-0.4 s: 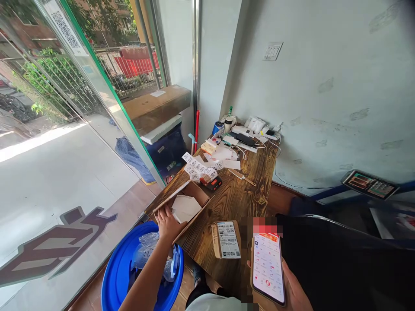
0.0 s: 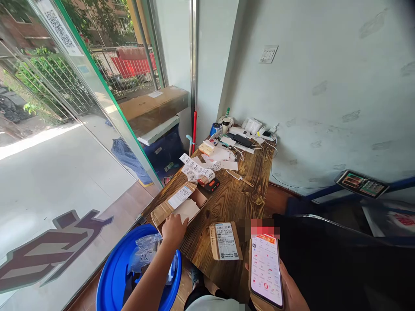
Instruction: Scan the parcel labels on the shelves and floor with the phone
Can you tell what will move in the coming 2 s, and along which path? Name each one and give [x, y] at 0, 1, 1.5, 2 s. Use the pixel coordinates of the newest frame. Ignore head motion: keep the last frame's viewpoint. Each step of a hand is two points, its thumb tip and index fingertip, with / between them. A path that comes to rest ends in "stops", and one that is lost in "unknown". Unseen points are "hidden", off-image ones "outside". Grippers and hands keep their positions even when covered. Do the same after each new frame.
smartphone: [266, 264] [267, 263] [265, 264] [245, 263]
left hand: [186, 218]/[179, 215] [221, 263]/[223, 238] [208, 261]/[210, 254] [203, 267]/[202, 261]

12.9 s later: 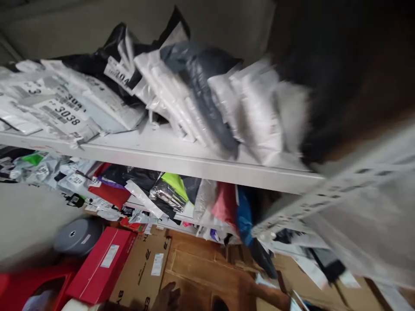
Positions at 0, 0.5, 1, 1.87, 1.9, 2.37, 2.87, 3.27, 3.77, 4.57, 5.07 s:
black mailer bag with white label: hidden [176, 216] [177, 214] [182, 214] [184, 213] [188, 210] [191, 210] [189, 216] stops
light grey mailer bag: hidden hidden [172, 202] [178, 204] [178, 205] [184, 206] stops
left hand: [175, 276]/[172, 282] [164, 216]/[159, 214] [171, 211]/[168, 208] [176, 213]/[171, 205] [176, 214]/[172, 206] [182, 217]/[181, 208] [184, 217]/[182, 209] [177, 214]/[173, 209] [174, 212]/[175, 208] [174, 217]/[179, 213] [176, 219]/[178, 216]

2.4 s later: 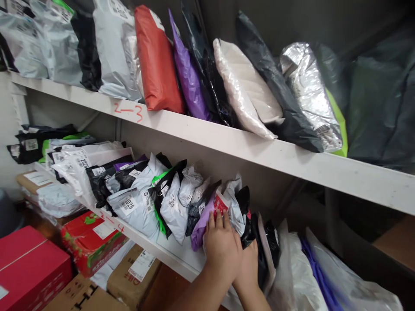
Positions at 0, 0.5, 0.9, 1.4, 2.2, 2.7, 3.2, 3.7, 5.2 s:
black mailer bag with white label: [245, 216] [247, 222] [242, 236] [237, 235] [240, 237] [242, 235] [243, 242] [244, 233] [229, 220]
light grey mailer bag: [233, 206] [230, 208] [231, 211] [228, 211] [231, 214] [234, 213] [232, 221] [232, 213] [212, 195]
lilac mailer bag: [203, 223] [198, 226] [194, 226] [201, 210] [206, 211] [211, 213] [198, 214] [200, 235] hidden
left hand: [230, 230]/[224, 211] [233, 232]/[228, 212] [218, 220]/[207, 208] [205, 217]/[206, 212] [205, 227]/[215, 222] [216, 230]/[220, 225] [203, 216]/[206, 214] [236, 245]/[212, 212] [219, 217]/[208, 212]
right hand: [229, 238]/[224, 224] [228, 241]/[226, 229] [220, 241]/[224, 230] [219, 241]/[222, 235] [223, 244]/[222, 232] [224, 243]/[221, 233] [228, 243]/[227, 231] [225, 246]/[226, 249] [231, 263]/[227, 235]

